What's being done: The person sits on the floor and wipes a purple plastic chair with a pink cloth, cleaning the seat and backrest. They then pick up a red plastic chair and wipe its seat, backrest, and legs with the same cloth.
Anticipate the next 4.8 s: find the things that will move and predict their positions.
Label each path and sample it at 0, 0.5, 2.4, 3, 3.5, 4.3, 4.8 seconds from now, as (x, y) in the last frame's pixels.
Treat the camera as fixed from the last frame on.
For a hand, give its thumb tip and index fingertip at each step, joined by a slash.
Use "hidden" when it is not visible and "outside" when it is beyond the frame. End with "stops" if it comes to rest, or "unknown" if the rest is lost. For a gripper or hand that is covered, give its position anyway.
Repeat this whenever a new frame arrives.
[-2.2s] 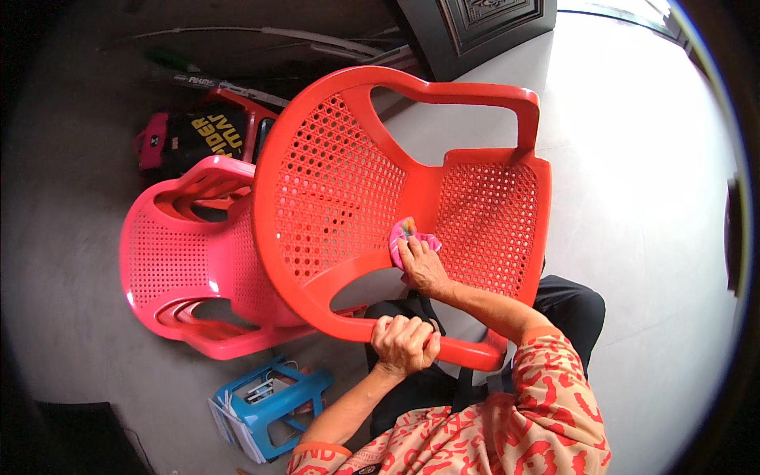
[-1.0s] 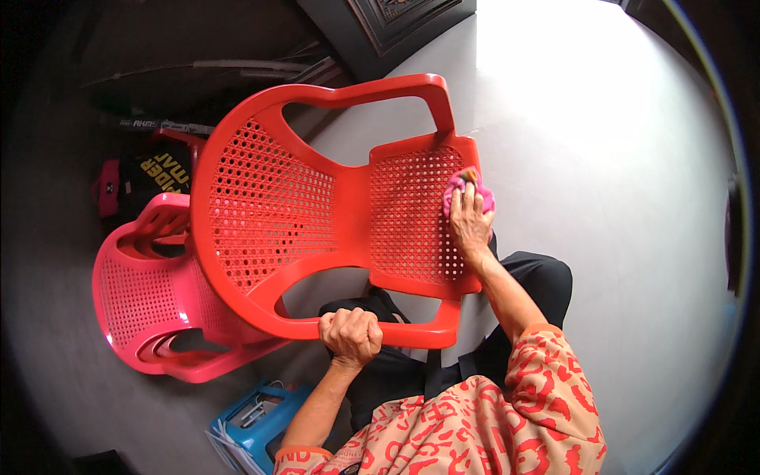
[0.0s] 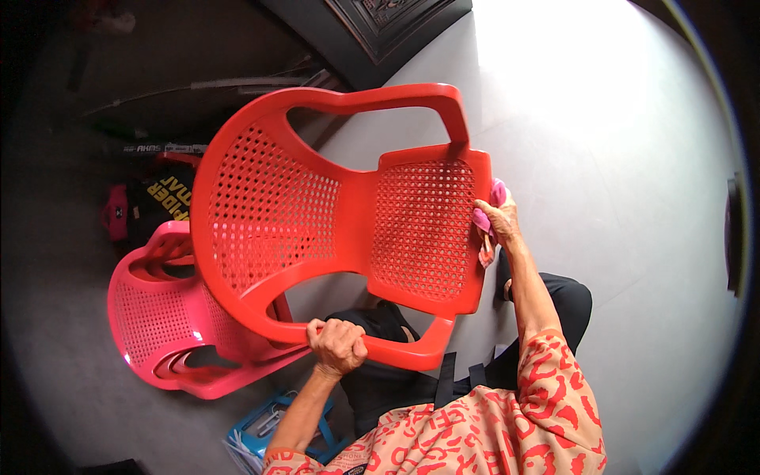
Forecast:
red plastic armchair: (350, 222) (393, 189) (389, 183) (384, 184) (390, 186) (380, 186) (377, 186)
pink cloth: (489, 211) (476, 294) (521, 148) (466, 97) (534, 171) (527, 181) (511, 207)
left hand: (361, 336)/(358, 335) (302, 255)/(284, 238) (329, 303)/(301, 287) (329, 300)/(301, 287) (329, 300)/(298, 287) (319, 298)/(289, 283) (311, 302)/(280, 284)
right hand: (476, 202)/(487, 182) (477, 277)/(497, 271) (522, 164)/(510, 134) (466, 105)/(455, 78) (532, 168)/(541, 145) (528, 180)/(545, 173) (522, 199)/(524, 207)

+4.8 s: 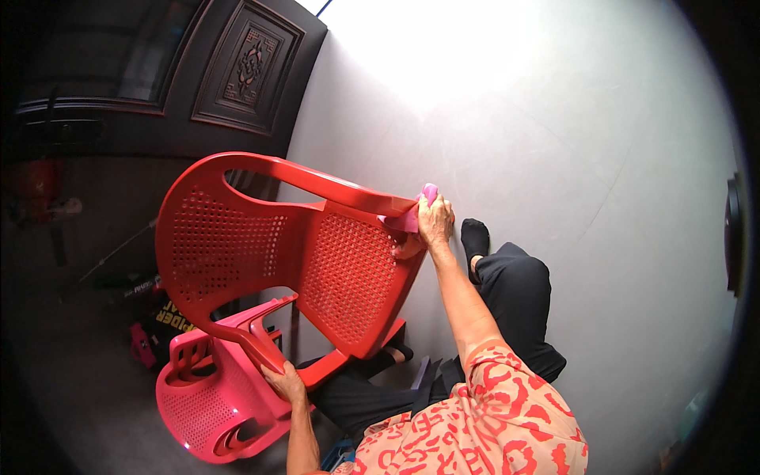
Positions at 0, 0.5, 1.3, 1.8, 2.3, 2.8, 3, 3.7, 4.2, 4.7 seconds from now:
red plastic armchair: (297, 252) (294, 248) (284, 281) (288, 281) (288, 283) (286, 279) (276, 285) (243, 292) (227, 282) (249, 280)
pink cloth: (418, 209) (412, 229) (396, 231) (433, 214) (340, 245) (426, 211) (424, 211) (283, 278) (274, 289) (297, 249)
left hand: (285, 365)/(258, 360) (340, 203)/(338, 193) (229, 239)/(239, 258) (223, 261)/(236, 289) (228, 258)/(241, 285) (232, 264)/(244, 288) (235, 262)/(248, 286) (229, 265)/(261, 257) (243, 267)/(280, 256) (316, 297)/(340, 278)
right hand: (423, 196)/(435, 199) (411, 229)/(421, 206) (393, 224)/(387, 212) (430, 210)/(428, 198) (352, 265)/(342, 238) (420, 202)/(427, 191) (416, 205)/(424, 194) (302, 295)/(273, 260) (291, 309)/(257, 281) (296, 261)/(277, 238)

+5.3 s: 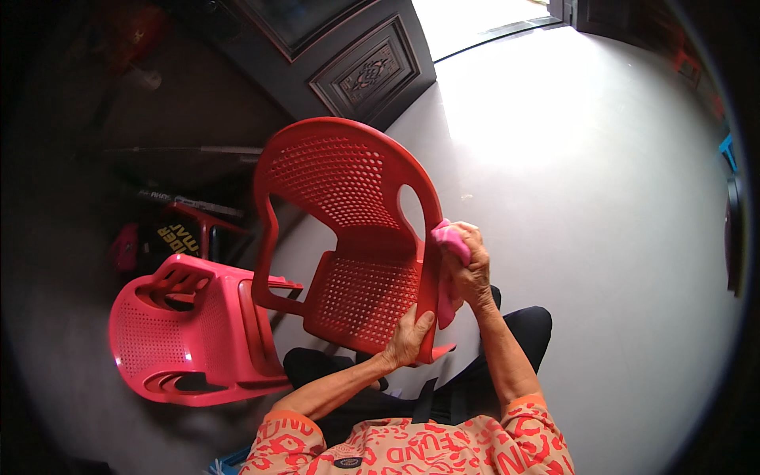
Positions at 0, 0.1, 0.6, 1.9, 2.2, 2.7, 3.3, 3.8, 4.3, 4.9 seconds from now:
red plastic armchair: (372, 243) (373, 243) (373, 250) (324, 208) (355, 210) (378, 247) (374, 270) (380, 274) (373, 273) (371, 276)
pink cloth: (450, 247) (460, 231) (398, 168) (301, 167) (341, 268) (350, 334) (413, 258) (396, 302) (417, 259) (389, 302)
left hand: (429, 313)/(434, 311) (428, 325)/(429, 316) (432, 342)/(429, 338) (438, 302)/(428, 282) (278, 282)/(312, 248) (329, 331)/(327, 317) (349, 354)/(339, 340) (357, 356)/(342, 344) (357, 358)/(342, 345) (356, 351)/(344, 341)
right hand: (442, 248)/(445, 229) (447, 233)/(450, 216) (414, 176)/(405, 148) (318, 166)/(327, 161) (352, 271)/(350, 257) (346, 344)/(353, 323) (408, 233)/(422, 226) (403, 297)/(402, 275) (419, 241)/(421, 230) (392, 311)/(393, 281)

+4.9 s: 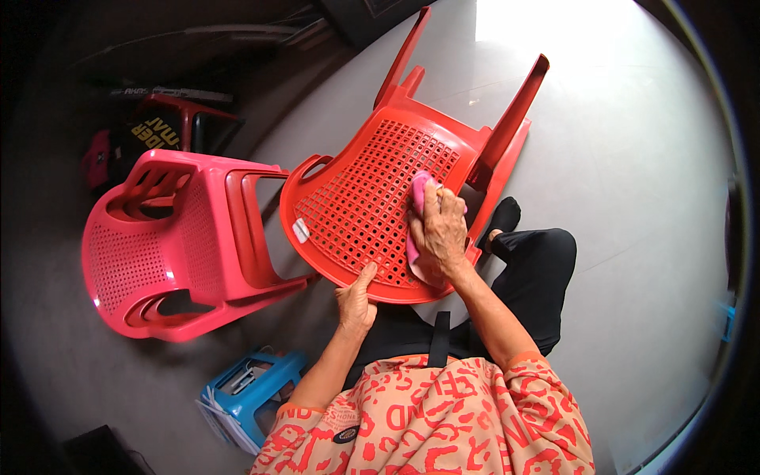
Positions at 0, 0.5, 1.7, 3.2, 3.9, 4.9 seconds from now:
pink cloth: (420, 208) (407, 178) (389, 216) (382, 183) (372, 160) (387, 142)
left hand: (374, 265)/(356, 250) (377, 269)/(360, 252) (381, 267)/(363, 251) (386, 271)/(368, 254) (390, 272)/(372, 255) (391, 272)/(385, 262)
right hand: (420, 219)/(430, 182) (421, 188)/(408, 167) (397, 233)/(380, 221) (393, 198)/(375, 192) (383, 189)/(361, 171) (379, 143)/(374, 136)

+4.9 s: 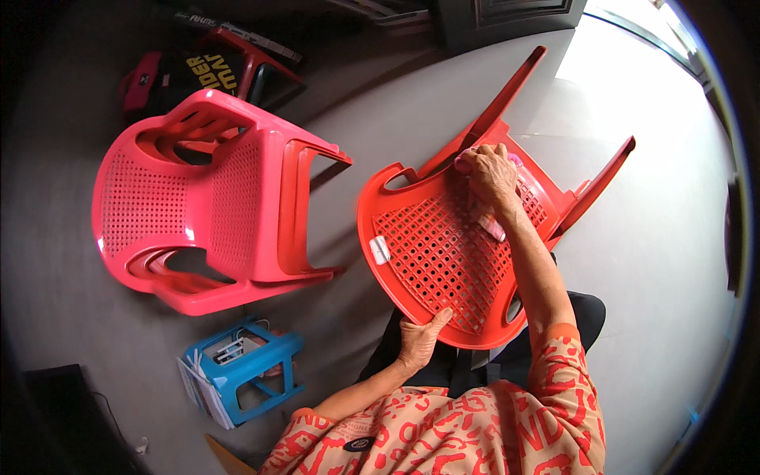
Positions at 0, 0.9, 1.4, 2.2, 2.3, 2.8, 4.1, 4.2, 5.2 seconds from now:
pink cloth: (477, 172) (381, 214) (400, 272) (444, 306) (450, 308) (509, 209) (567, 205) (567, 205) (464, 187)
left hand: (448, 309)/(443, 296) (451, 309)/(439, 289) (444, 312)/(430, 289) (425, 319)/(423, 286) (426, 307)/(420, 284) (421, 306)/(411, 285) (422, 307)/(411, 286) (422, 307)/(410, 286) (429, 310)/(425, 297)
right hand: (469, 170)/(465, 160) (382, 222)/(368, 212) (421, 299)/(399, 293) (453, 337)/(437, 331) (457, 335)/(443, 330) (508, 219)/(505, 203) (544, 211)/(543, 205) (543, 211)/(542, 206) (442, 188)/(443, 181)

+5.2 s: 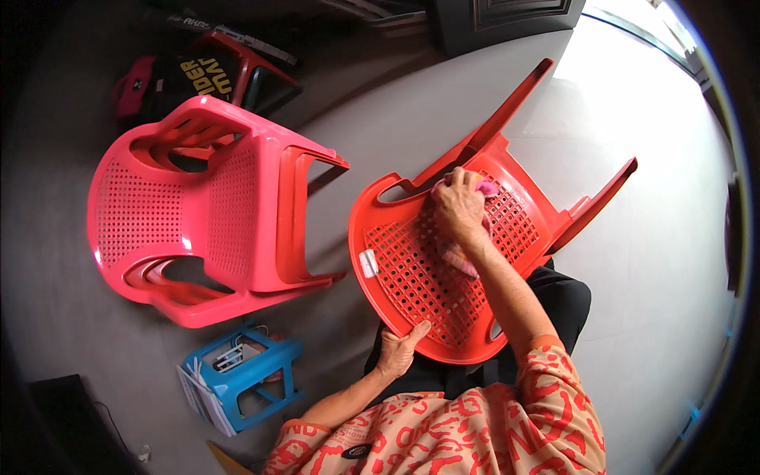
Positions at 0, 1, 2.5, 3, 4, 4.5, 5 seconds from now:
red plastic armchair: (469, 232) (477, 225) (475, 224) (477, 226) (483, 229) (486, 225) (458, 221)
pink cloth: (463, 199) (535, 214) (613, 189) (570, 227) (538, 200) (539, 200) (400, 276)
left hand: (426, 324)/(423, 311) (421, 322)/(409, 299) (399, 317)/(388, 289) (407, 319)/(394, 291) (410, 321)/(402, 300) (425, 314)/(427, 308) (430, 316)/(442, 319)
right hand: (441, 201)/(443, 193) (532, 213)/(538, 198) (615, 187)/(632, 180) (550, 224)/(579, 228) (534, 189)/(538, 178) (530, 190)/(527, 179) (420, 268)/(386, 245)

